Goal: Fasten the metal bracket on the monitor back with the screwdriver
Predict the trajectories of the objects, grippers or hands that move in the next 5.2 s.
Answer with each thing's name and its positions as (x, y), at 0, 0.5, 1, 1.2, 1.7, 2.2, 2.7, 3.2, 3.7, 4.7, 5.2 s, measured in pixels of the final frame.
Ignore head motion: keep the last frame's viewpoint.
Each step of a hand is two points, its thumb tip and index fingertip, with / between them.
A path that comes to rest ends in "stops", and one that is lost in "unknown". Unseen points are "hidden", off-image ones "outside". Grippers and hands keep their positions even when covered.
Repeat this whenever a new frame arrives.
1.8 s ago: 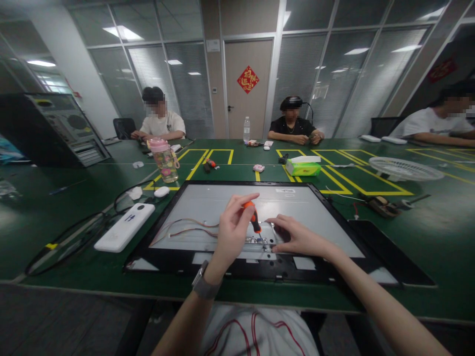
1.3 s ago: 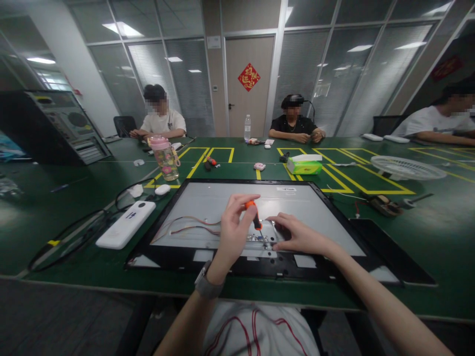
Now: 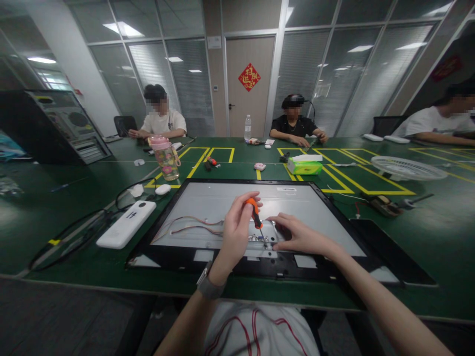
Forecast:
left hand: (251, 204)/(259, 195) (253, 205)/(260, 198) (247, 201)/(256, 197) (252, 202)/(256, 196) (264, 211)/(264, 201) (262, 211)/(262, 203) (252, 205)/(258, 201) (250, 204)/(257, 195) (251, 206)/(260, 202) (253, 208)/(260, 202) (247, 208)/(259, 199)

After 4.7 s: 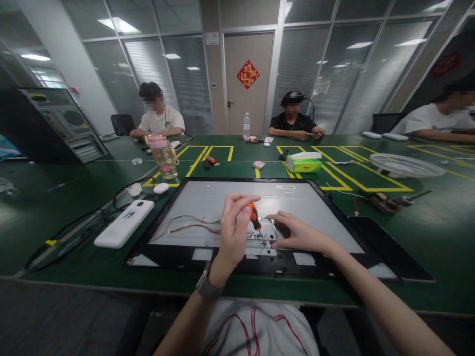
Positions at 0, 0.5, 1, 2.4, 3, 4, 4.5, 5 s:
orange and black screwdriver: (256, 222) (254, 221) (255, 220) (259, 221) (255, 223) (238, 210) (231, 215) (237, 216)
left hand: (251, 207)/(259, 200) (245, 206)/(257, 197) (250, 207)/(257, 194) (253, 207)/(259, 196) (256, 209)/(258, 198) (234, 198)/(225, 181) (238, 204)/(226, 191) (240, 207)/(242, 196)

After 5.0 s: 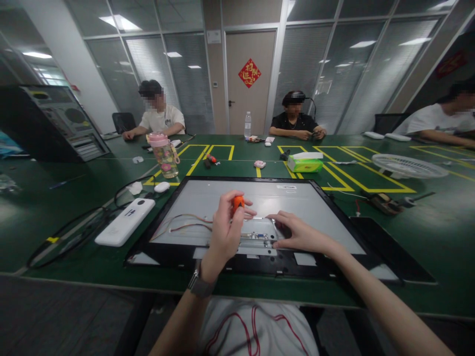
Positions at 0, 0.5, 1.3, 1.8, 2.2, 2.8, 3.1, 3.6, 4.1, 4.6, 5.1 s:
orange and black screwdriver: (238, 216) (234, 220) (231, 219) (231, 218) (233, 219) (227, 217) (224, 221) (229, 217) (228, 218) (228, 217) (228, 222)
left hand: (241, 206)/(243, 195) (231, 206)/(239, 203) (221, 202)/(233, 194) (222, 202)/(230, 191) (229, 204)/(234, 195) (217, 202)/(224, 190) (219, 201)/(223, 193) (222, 201)/(225, 189) (218, 203)/(224, 188) (229, 203)/(230, 191) (232, 207)/(231, 196)

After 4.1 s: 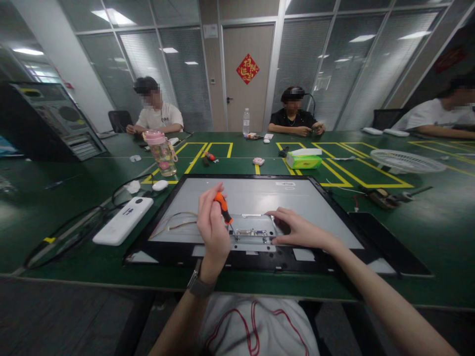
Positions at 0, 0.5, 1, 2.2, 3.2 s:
left hand: (216, 200)/(222, 185) (228, 201)/(228, 189) (230, 204)/(229, 193) (223, 202)/(221, 192) (215, 203)/(224, 197)

